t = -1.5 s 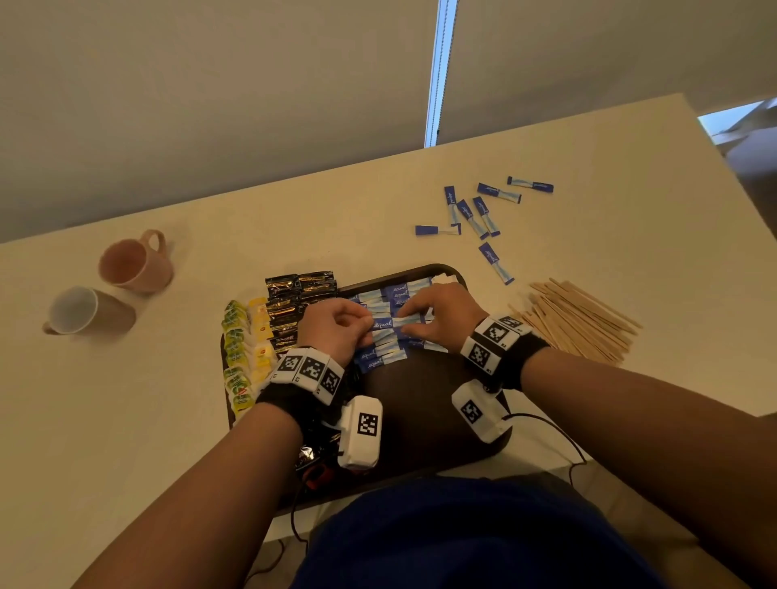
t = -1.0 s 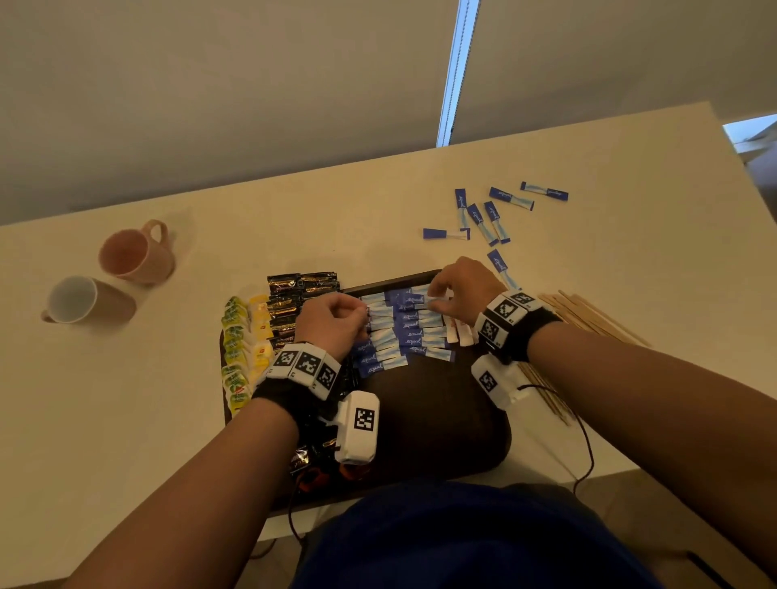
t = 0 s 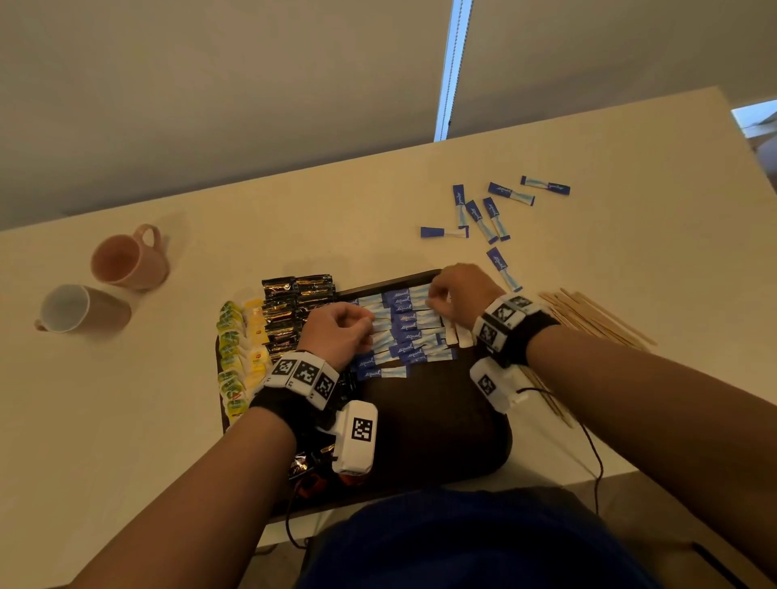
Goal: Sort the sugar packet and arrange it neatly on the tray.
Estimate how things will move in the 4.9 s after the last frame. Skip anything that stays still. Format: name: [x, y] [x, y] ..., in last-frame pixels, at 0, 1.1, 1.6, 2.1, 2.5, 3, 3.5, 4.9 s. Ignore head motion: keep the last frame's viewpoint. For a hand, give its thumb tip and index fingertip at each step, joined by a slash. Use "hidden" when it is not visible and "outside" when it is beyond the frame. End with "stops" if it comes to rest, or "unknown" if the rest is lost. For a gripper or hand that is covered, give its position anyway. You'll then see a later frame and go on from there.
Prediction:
blue sugar packet: [481, 221] [481, 212] [414, 273] [367, 324] [351, 331] [339, 317] [342, 322] [328, 330]
blue sugar packet: [497, 219] [491, 209] [426, 267] [379, 318] [367, 323] [402, 314] [399, 324] hidden
blue sugar packet: [503, 267] hidden [425, 272] hidden hidden hidden hidden hidden
left hand: [368, 319]/[373, 317] [394, 299]/[404, 297] [414, 280]/[409, 283] [370, 323]/[371, 320] [355, 329]/[354, 327] [325, 307]/[327, 306] [333, 311]/[335, 312] [328, 326]/[329, 317]
right hand: [426, 298]/[430, 299] [488, 222]/[501, 211] [426, 278]/[429, 275] [386, 319]/[384, 317] [376, 324]/[377, 316] [414, 310]/[418, 307] [401, 314]/[410, 313] [383, 376]/[391, 365]

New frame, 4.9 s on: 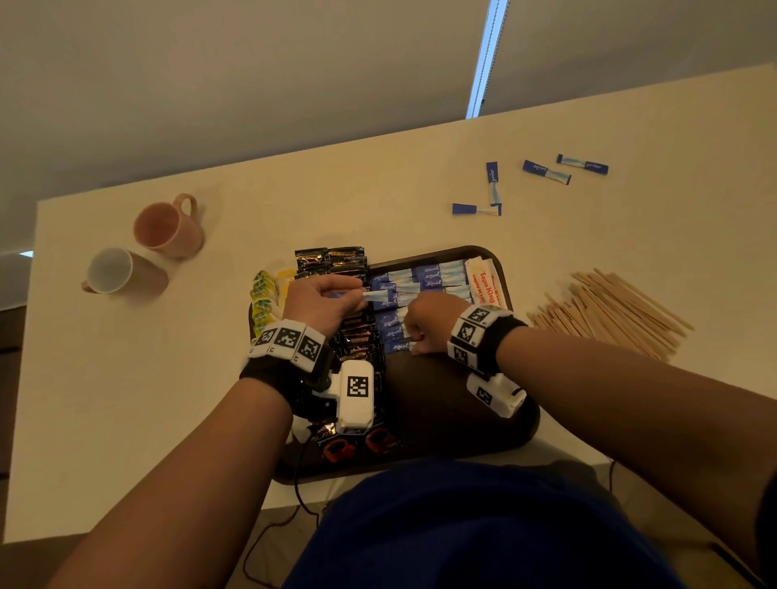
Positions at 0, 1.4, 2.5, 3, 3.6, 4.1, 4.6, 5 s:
blue sugar packet: [476, 209] [476, 209] [471, 209] [470, 205] [417, 294] [400, 305] [397, 302] [380, 285]
blue sugar packet: [493, 182] [493, 182] [490, 179] [477, 202] [442, 275] [431, 272] [441, 265] [430, 273]
left hand: [362, 295]/[363, 285] [371, 283]/[371, 278] [437, 267]/[447, 262] [440, 265]/[451, 260] [406, 290]/[400, 288] [389, 300]/[381, 296] [393, 304]/[387, 300] [371, 295]/[368, 283]
right hand: [412, 348]/[419, 338] [410, 273]/[413, 269] [478, 207]/[498, 179] [486, 210]/[490, 210] [445, 285]/[444, 288] [447, 276]/[429, 285] [448, 258]/[449, 261] [434, 267]/[435, 271]

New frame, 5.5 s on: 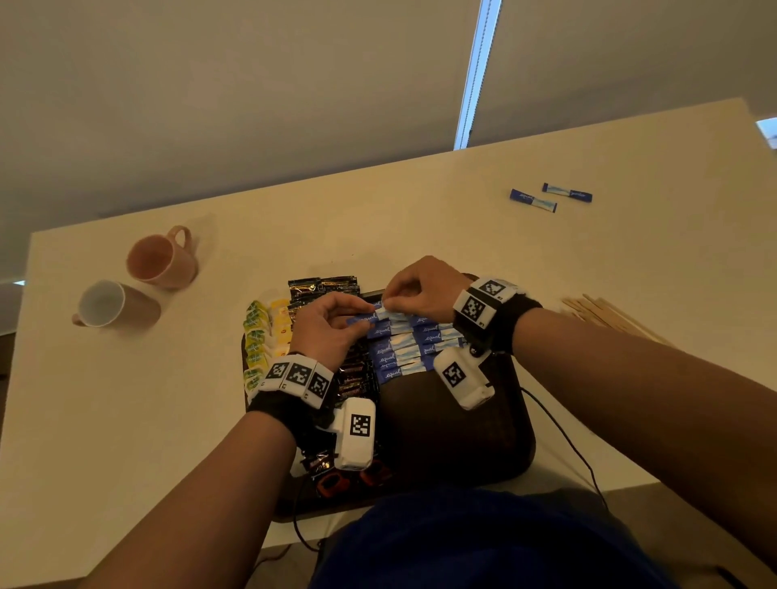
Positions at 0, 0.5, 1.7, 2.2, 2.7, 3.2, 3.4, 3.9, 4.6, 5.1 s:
blue sugar packet: [533, 200] [533, 200] [530, 198] [464, 260] [392, 323] [379, 340] [380, 339] [377, 336] [378, 321] [379, 323]
blue sugar packet: [567, 192] [567, 192] hidden [483, 265] [422, 310] [423, 314] [430, 315] [452, 313] [413, 307] hidden
left hand: [369, 326]/[365, 310] [356, 320]/[359, 311] [463, 285]/[473, 283] [458, 263]/[449, 248] [373, 316]/[371, 309] [363, 330]/[360, 328] [363, 331]/[360, 327] [357, 330]/[356, 326] [360, 322]/[359, 317] [361, 322]/[360, 317]
right hand: [385, 302]/[384, 301] [405, 295]/[405, 298] [533, 199]/[536, 202] [460, 270]/[458, 265] [416, 301]/[422, 339] [422, 317]/[427, 312] [425, 316]/[431, 311] [446, 310]/[453, 308] [409, 290]/[408, 307] [424, 337]/[420, 325]

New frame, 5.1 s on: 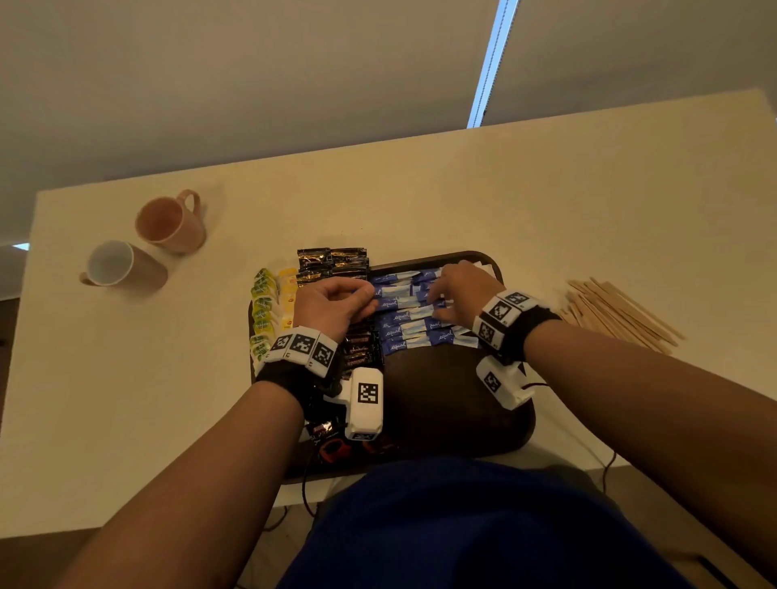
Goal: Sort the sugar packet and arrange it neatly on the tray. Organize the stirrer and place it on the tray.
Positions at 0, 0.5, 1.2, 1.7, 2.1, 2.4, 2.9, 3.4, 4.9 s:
bundle of wooden stirrers: [611, 317] [611, 317] [611, 317] [611, 317] [611, 317] [611, 317] [611, 317] [624, 339] [617, 331]
left hand: [371, 290]/[371, 286] [366, 290]/[365, 288] [384, 289]/[382, 288] [367, 288]/[371, 289] [360, 297]/[368, 295] [373, 304]/[380, 303] [438, 313]/[443, 315] [529, 327]/[535, 329] [525, 318]/[527, 317]
right hand: [431, 311]/[428, 300] [421, 312]/[417, 298] [397, 298]/[395, 284] [447, 298]/[444, 291] [443, 302]/[439, 287] [465, 312]/[468, 307] [573, 343]/[598, 345] [567, 368]/[592, 342] [579, 350]/[585, 337]

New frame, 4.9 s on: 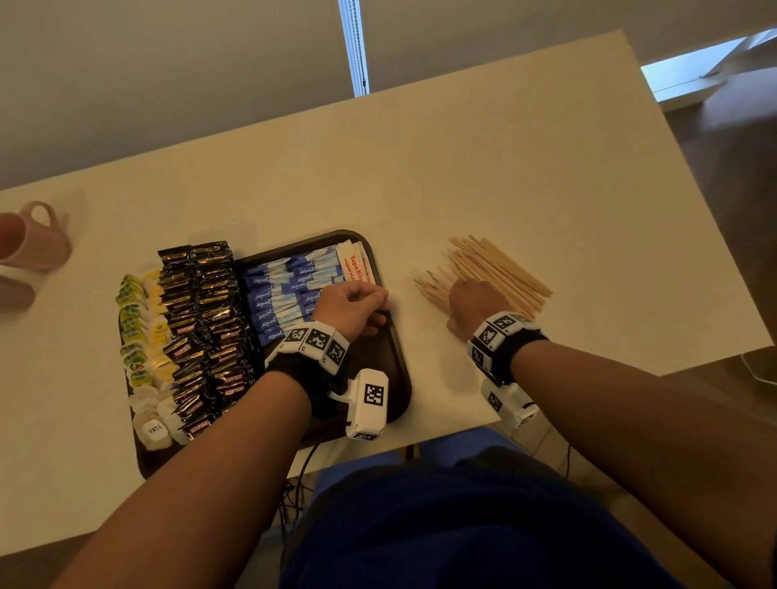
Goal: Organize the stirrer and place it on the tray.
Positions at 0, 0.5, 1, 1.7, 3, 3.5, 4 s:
bundle of wooden stirrers: [467, 293] [429, 242] [386, 238] [381, 220] [364, 195] [365, 197] [368, 203]
left hand: [380, 292]/[385, 290] [410, 246]/[407, 251] [404, 228]/[408, 220] [376, 195]/[394, 209] unknown
right hand: [454, 315]/[461, 301] [418, 264]/[428, 251] [376, 256]/[381, 240] [370, 252]/[372, 246] [333, 238]/[341, 225] [329, 236]/[332, 225] [332, 242]/[346, 237]

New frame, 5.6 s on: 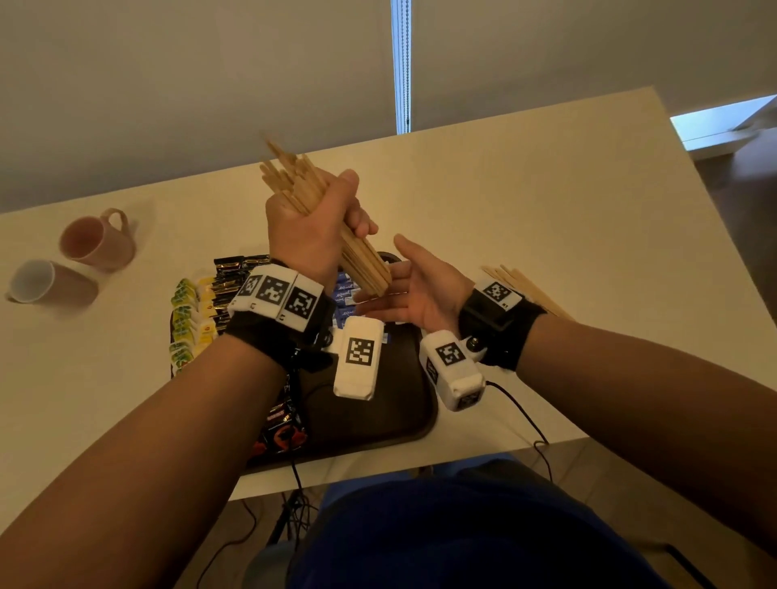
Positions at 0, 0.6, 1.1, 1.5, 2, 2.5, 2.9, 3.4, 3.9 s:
bundle of wooden stirrers: [328, 221] [369, 228] [374, 222] [366, 230] [372, 371] [372, 390] [385, 397] [384, 375] [362, 239]
single wooden stirrer: hidden hidden hidden hidden [428, 333] [426, 328] [441, 324] [442, 318] hidden
left hand: [351, 176]/[349, 198] [407, 208]/[402, 194] [417, 214]/[408, 204] [401, 226]/[393, 244] [387, 385]/[377, 376] [383, 399]/[377, 390] [395, 403]/[390, 397] [400, 384]/[391, 381] [394, 216]/[391, 227]
right hand: [385, 245]/[361, 285] [388, 228]/[352, 245] [390, 225]/[370, 237] [400, 260]/[382, 282] [476, 281]/[474, 290] [425, 326]/[447, 313] [449, 331]/[456, 319] [437, 315]/[443, 316] [409, 272]/[385, 315]

